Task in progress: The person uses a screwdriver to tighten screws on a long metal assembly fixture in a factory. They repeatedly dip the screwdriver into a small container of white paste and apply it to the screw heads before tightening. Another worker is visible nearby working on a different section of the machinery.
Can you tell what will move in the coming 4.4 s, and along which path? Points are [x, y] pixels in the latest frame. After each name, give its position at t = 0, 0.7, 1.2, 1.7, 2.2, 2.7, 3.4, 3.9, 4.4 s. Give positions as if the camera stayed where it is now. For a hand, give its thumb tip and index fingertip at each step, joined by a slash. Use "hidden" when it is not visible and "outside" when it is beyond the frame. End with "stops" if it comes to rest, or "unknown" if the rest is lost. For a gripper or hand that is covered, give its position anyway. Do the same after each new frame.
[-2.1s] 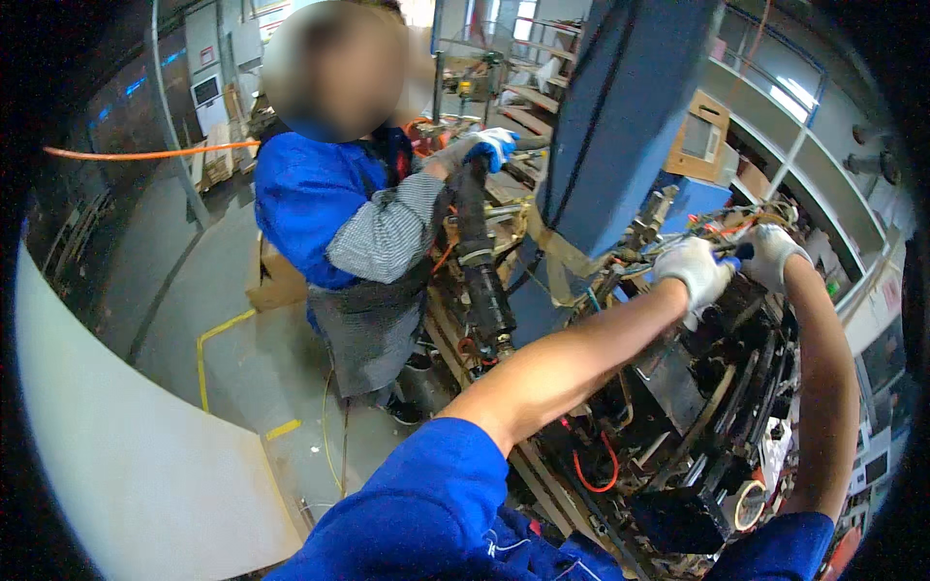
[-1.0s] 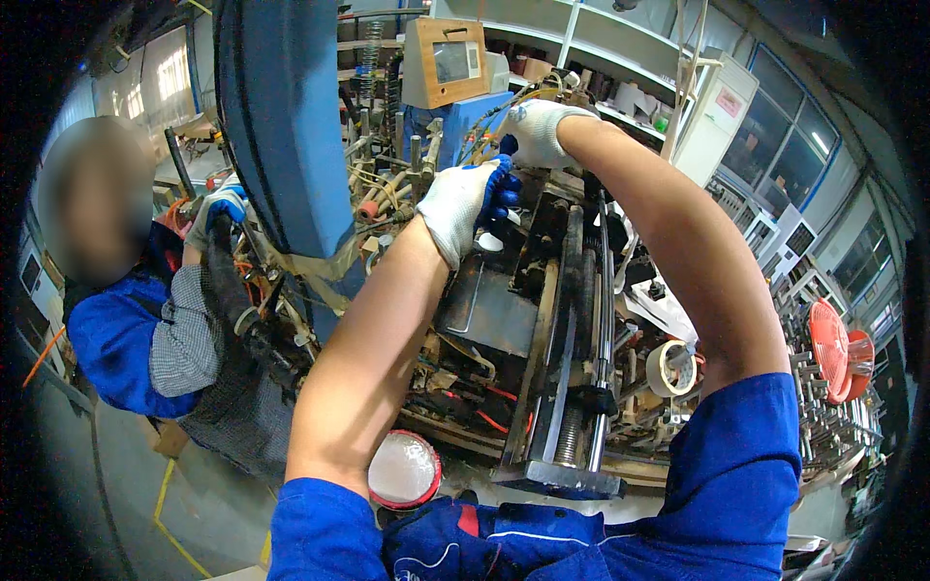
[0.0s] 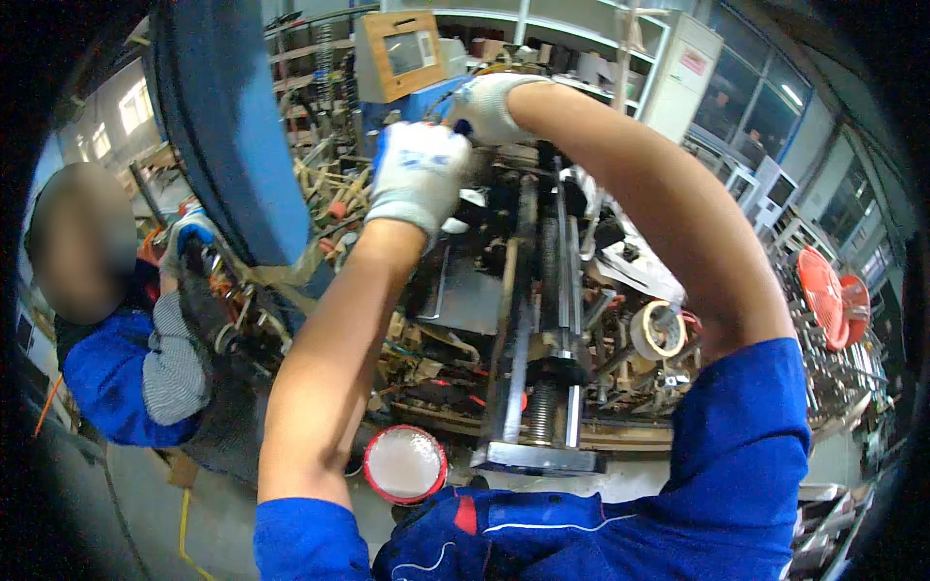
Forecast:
small screwdriver: hidden hidden hidden [454, 127] [459, 122] [465, 118] [480, 132] stops
left hand: [448, 156]/[449, 156] [454, 139]/[476, 147] [464, 147]/[447, 157] [463, 144]/[446, 147] [477, 142]/[460, 139] [458, 130]/[450, 122] [462, 141]/[471, 138] [460, 138]/[466, 137] [485, 145]/[477, 138]
right hand: [483, 137]/[465, 128] [473, 142]/[461, 128] [478, 141]/[466, 130] [515, 127]/[505, 88] [595, 439]/[623, 353] [512, 478]/[553, 406] [512, 481]/[539, 424] [514, 488]/[539, 431] [510, 482]/[538, 422]

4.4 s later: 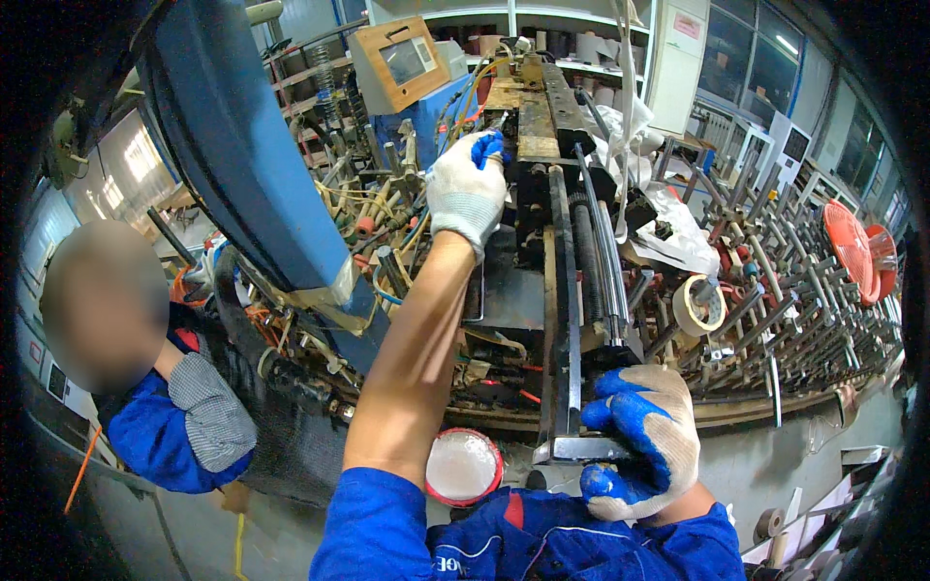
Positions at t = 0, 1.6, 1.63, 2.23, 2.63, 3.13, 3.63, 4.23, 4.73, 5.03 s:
left hand: [500, 143]/[491, 136] [522, 147]/[525, 133] [519, 144]/[522, 130] [462, 163]/[457, 179] [413, 188]/[413, 168] [494, 157]/[499, 141] [488, 142]/[487, 126] [506, 138]/[522, 146] [504, 128]/[505, 135] [513, 153]/[509, 152]
right hand: [569, 477]/[593, 416] [522, 129]/[514, 120] [516, 127]/[508, 118] [484, 153]/[470, 150] [422, 162]/[428, 150] [478, 147]/[486, 120] [494, 122]/[496, 104] [501, 126]/[502, 111] [517, 104]/[513, 83] [754, 332]/[746, 293]

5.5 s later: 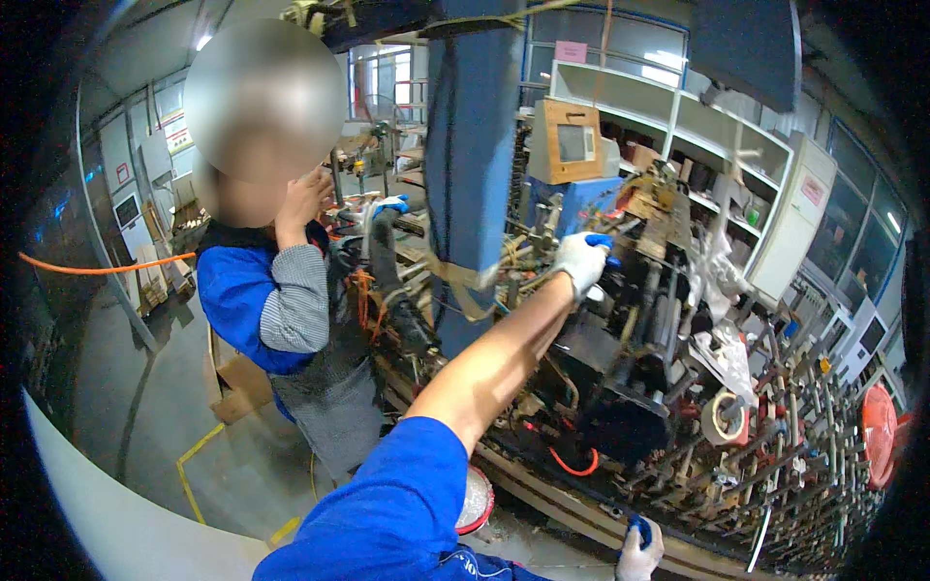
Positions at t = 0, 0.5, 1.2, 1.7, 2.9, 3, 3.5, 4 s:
small screwdriver: [612, 235] [594, 228] hidden hidden [570, 231] [604, 230] [608, 227] [613, 224]
left hand: [605, 246]/[602, 242] [588, 236]/[581, 230] [616, 219]/[615, 217] [617, 230]/[618, 222] [569, 235]/[572, 246] [601, 244]/[600, 243] [610, 233]/[610, 229] [593, 240]/[600, 222]
right hand: [634, 526]/[641, 517] [628, 555]/[634, 547] [612, 546]/[619, 540] [592, 547]/[599, 539] [573, 549]/[581, 539] [586, 551]/[594, 541] [582, 556]/[590, 549] [575, 562]/[580, 555]

